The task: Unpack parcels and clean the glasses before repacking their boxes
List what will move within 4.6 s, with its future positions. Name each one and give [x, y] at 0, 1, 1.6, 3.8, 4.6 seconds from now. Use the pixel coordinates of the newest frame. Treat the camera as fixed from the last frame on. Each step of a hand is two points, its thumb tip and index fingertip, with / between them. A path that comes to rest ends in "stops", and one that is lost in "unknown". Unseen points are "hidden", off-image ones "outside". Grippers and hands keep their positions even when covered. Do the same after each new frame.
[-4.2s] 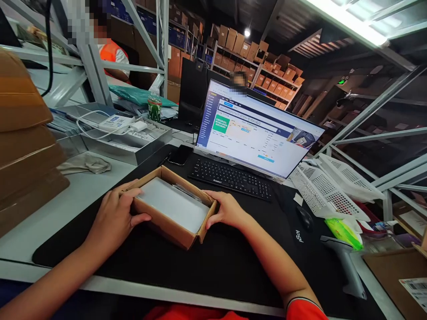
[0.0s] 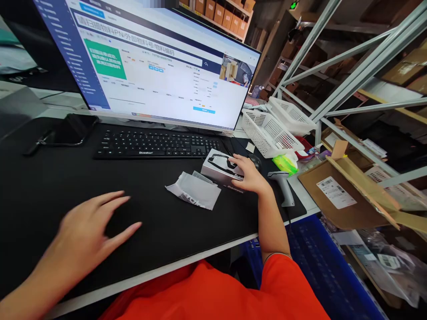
frosted Wakening plastic bag: [194, 190] [132, 166] [102, 187] [30, 203] [13, 201]
silver glasses box sleeve: [223, 169] [233, 173] [233, 173] [192, 157] [116, 168]
right hand: [234, 180]/[227, 160] [178, 141]/[178, 156] [147, 135]/[150, 149] [195, 186]/[219, 125] [171, 215]/[183, 147]

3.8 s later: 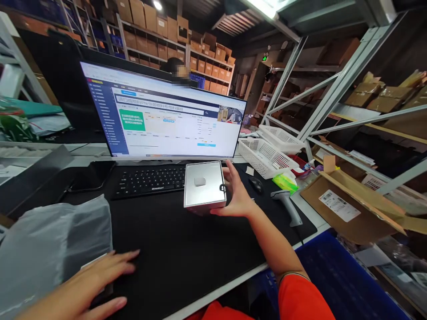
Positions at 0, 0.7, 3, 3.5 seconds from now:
frosted Wakening plastic bag: [57, 249] [43, 248] stops
silver glasses box sleeve: [204, 188] [142, 205] [172, 216] [160, 217]
silver inner box tray: hidden hidden [196, 202] [210, 193]
left hand: [115, 288]/[132, 260] [139, 222]/[133, 208] [150, 235]/[146, 200] [144, 233]/[148, 197]
right hand: [208, 214]/[224, 158] [190, 244]/[196, 179] [198, 199]/[201, 206] [228, 187]/[229, 190]

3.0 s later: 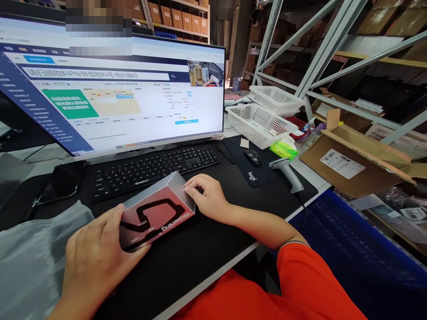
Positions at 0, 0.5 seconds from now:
silver glasses box sleeve: [157, 213] [146, 214]
silver inner box tray: [183, 191] [200, 178]
right hand: [184, 189]/[188, 196] [218, 167]/[221, 170]

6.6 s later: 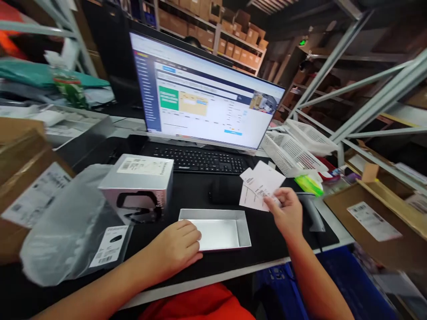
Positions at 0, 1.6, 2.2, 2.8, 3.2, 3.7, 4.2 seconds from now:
frosted Wakening plastic bag: [57, 249] [69, 233] stops
silver glasses box sleeve: [139, 187] [139, 187] [139, 187] [139, 187] [139, 187] [141, 180] [149, 180]
white paper cards: [260, 186] [213, 185] stops
black zippered glasses case: [227, 191] [227, 191] [259, 167] [206, 188] [222, 227] [210, 218] [213, 227]
left hand: [204, 248]/[193, 252] [202, 238]/[193, 246] [209, 198]/[206, 203] [207, 195]/[211, 182] [215, 211]/[218, 194] [212, 218]/[223, 203] [213, 218]/[221, 200]
right hand: [262, 196]/[270, 197] [241, 203]/[234, 174] [250, 185]/[274, 163] [215, 220]/[207, 222] [151, 210]/[137, 154] [165, 156]/[108, 158] [152, 153]/[128, 162]

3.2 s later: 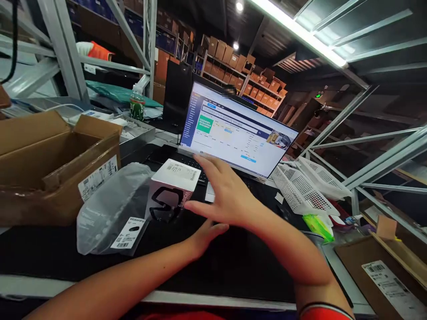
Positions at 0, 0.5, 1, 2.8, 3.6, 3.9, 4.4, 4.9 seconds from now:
silver glasses box sleeve: [173, 188] [174, 183] [179, 184] [177, 174] stops
black zippered glasses case: [234, 238] [226, 228] [228, 237] [216, 146] [243, 163] [254, 190] [245, 199] [237, 179]
glasses in white protective pouch: hidden hidden hidden hidden hidden hidden [251, 204] [242, 176]
left hand: [228, 224]/[231, 212] [225, 230]/[233, 222] [225, 229]/[231, 219] [218, 137]/[220, 134] unknown
right hand: [187, 205]/[191, 163] [198, 168]/[162, 161] [190, 164]/[172, 167] [237, 185]/[234, 190] [260, 195]/[259, 213] [284, 174]/[272, 189] [268, 172]/[267, 170] [238, 191]/[247, 169]

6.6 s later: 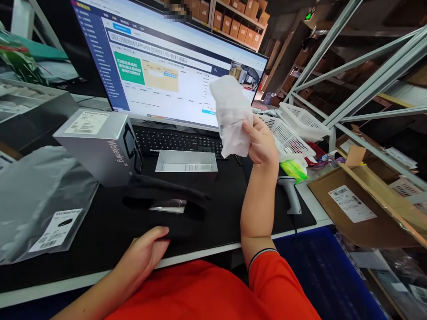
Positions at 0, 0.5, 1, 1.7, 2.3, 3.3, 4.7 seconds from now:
black zippered glasses case: [167, 206] [184, 203] stops
glasses in white protective pouch: [232, 116] [190, 134] [154, 132] [154, 149] [152, 147] [163, 151] [236, 174]
left hand: [172, 220]/[173, 202] [188, 216]/[189, 216] [172, 176]/[158, 152] [167, 156]/[164, 150] [164, 158]/[162, 153] [167, 160]/[169, 155] [234, 157]/[227, 161]
right hand: [242, 116]/[240, 116] [201, 139]/[201, 136] [171, 140]/[176, 136] [182, 154]/[175, 148] [171, 154]/[165, 156] [176, 150]/[173, 144] [243, 192]/[241, 186]

